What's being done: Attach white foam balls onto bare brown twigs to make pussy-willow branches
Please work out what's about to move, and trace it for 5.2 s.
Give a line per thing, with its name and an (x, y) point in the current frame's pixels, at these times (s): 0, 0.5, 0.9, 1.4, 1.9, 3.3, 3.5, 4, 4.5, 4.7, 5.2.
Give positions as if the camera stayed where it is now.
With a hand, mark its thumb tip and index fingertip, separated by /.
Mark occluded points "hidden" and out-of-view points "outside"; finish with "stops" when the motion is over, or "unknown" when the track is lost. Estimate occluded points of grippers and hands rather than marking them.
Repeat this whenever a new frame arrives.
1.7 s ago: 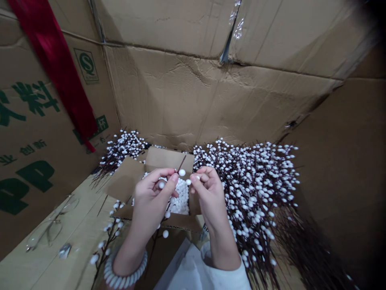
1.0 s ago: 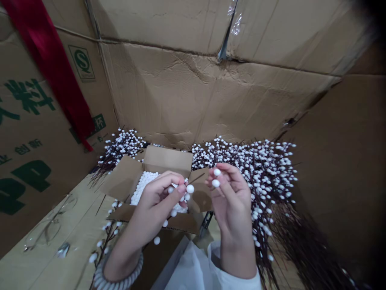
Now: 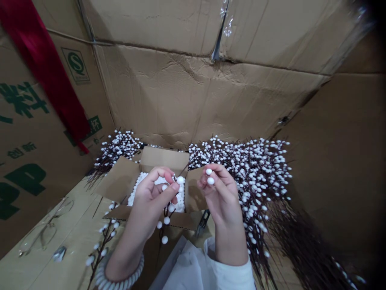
brown twig with white foam balls: (167, 209) (164, 208) (166, 213) (165, 222) (164, 221) (171, 218) (180, 217) (173, 213) (173, 211) (167, 206) (168, 208)
white foam ball: (209, 172) (211, 171) (210, 171) (189, 209) (168, 223) (197, 178) (195, 179) (199, 175) (189, 172) (192, 170) (189, 176)
white foam ball: (210, 181) (213, 180) (212, 180) (193, 224) (176, 237) (195, 191) (194, 192) (196, 186) hidden hidden hidden
left hand: (178, 181)/(171, 187) (174, 184)/(166, 192) (171, 189)/(169, 194) (169, 193)/(165, 196) (165, 183)/(168, 179) (174, 177)/(173, 180) (180, 179)/(182, 182) (180, 178)/(181, 187) (184, 177)/(183, 183) (182, 173)/(179, 179) (179, 179)/(181, 185)
right hand: (208, 172)/(208, 169) (211, 171)/(210, 168) (211, 171)/(209, 168) (187, 210)/(185, 206) (168, 233)/(163, 222) (193, 182)/(198, 174) (193, 181)/(198, 177) (198, 176)/(193, 169) (188, 172)/(185, 169) (190, 170)/(187, 166) (187, 177)/(187, 174)

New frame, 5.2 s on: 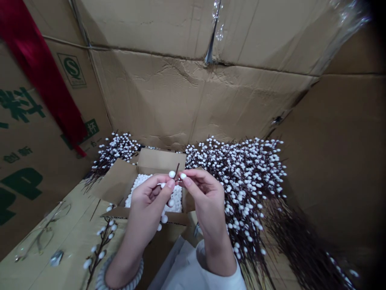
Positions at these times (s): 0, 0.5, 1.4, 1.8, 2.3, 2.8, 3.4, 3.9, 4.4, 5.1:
brown twig with white foam balls: (163, 208) (161, 207) (163, 206) (163, 206) (160, 207) (161, 207) (162, 207) (163, 207) (161, 209) (171, 239)
white foam ball: (183, 176) (180, 181) (179, 183) (179, 184) (178, 182) (177, 183) (177, 183) (178, 185) (178, 185) hidden
right hand: (182, 177)/(182, 174) (180, 182)/(178, 179) (179, 186)/(177, 183) (179, 186)/(176, 183) (176, 185)/(177, 182) (177, 185)/(177, 183) (177, 186)/(175, 184) (178, 186)/(175, 186) (178, 188)/(178, 185) (176, 276)/(175, 236)

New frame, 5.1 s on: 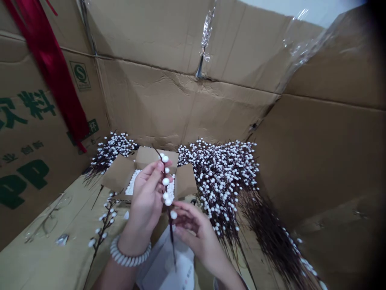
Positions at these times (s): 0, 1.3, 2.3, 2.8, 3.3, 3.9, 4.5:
brown twig with white foam balls: (168, 201) (248, 228) hidden hidden hidden hidden hidden
bare brown twig: hidden hidden hidden hidden (296, 226) (173, 235) (150, 223)
left hand: (170, 162)/(171, 166) (138, 196)/(130, 191) unknown
right hand: (171, 228)/(170, 207) (250, 288)/(237, 247) (275, 229)/(275, 225) (282, 254)/(282, 257) (296, 250)/(298, 254) (183, 252)/(179, 244) (180, 237)/(176, 239)

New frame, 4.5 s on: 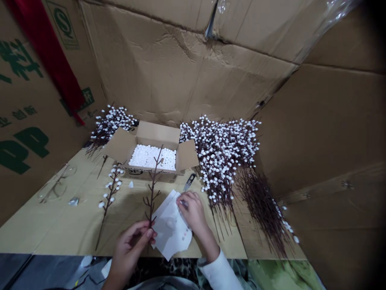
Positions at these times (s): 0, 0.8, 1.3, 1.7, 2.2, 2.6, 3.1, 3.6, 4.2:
bare brown twig: (153, 189) (171, 176) (160, 181) (161, 193) (161, 194) (174, 179) (182, 177) (179, 174) (179, 173)
white paper sheet: (171, 224) (178, 222) (174, 224) (174, 225) (173, 224) (176, 225) stops
small white paper scrap: hidden hidden hidden hidden (183, 221) (204, 204) (190, 213) (199, 208) (187, 211)
left hand: (151, 229)/(150, 226) (172, 221)/(171, 220) (158, 222)/(157, 222) (156, 233)/(156, 233) (156, 233)/(156, 234) (163, 218)/(162, 216) (169, 220)/(169, 219) (166, 219)/(169, 219) (163, 217)/(171, 220)
right hand: (180, 202)/(177, 203) (198, 208)/(195, 209) (189, 214)/(186, 219) (184, 222)/(178, 228) (188, 218)/(186, 225) (206, 203)/(207, 202) (194, 209)/(193, 210) (201, 205)/(204, 208) (189, 208)/(191, 209)

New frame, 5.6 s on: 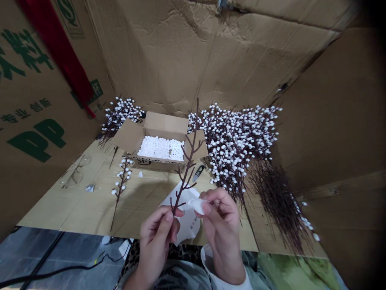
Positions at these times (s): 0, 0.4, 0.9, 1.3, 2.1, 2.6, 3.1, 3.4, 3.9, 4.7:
small white paper scrap: (198, 205) (213, 191) (208, 189) (206, 187) (207, 186) (210, 190) (204, 189) (206, 188) (202, 187) (207, 170)
right hand: (202, 201)/(202, 202) (217, 189)/(219, 190) (213, 185)/(216, 190) (213, 185)/(215, 187) (214, 185)/(216, 187) (216, 188)/(219, 190) (211, 186)/(215, 189) (213, 185)/(215, 188) (210, 185)/(212, 188) (212, 169)/(215, 172)

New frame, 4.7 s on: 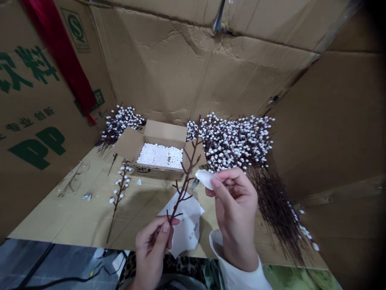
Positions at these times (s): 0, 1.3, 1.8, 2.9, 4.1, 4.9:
small white paper scrap: (205, 179) (204, 181) (202, 183) (205, 185) (211, 163) (207, 168)
right hand: (210, 177)/(213, 181) (205, 184)/(213, 175) (207, 184)/(211, 183) (215, 185)/(218, 185) (216, 160)/(217, 158) (209, 173)/(218, 172)

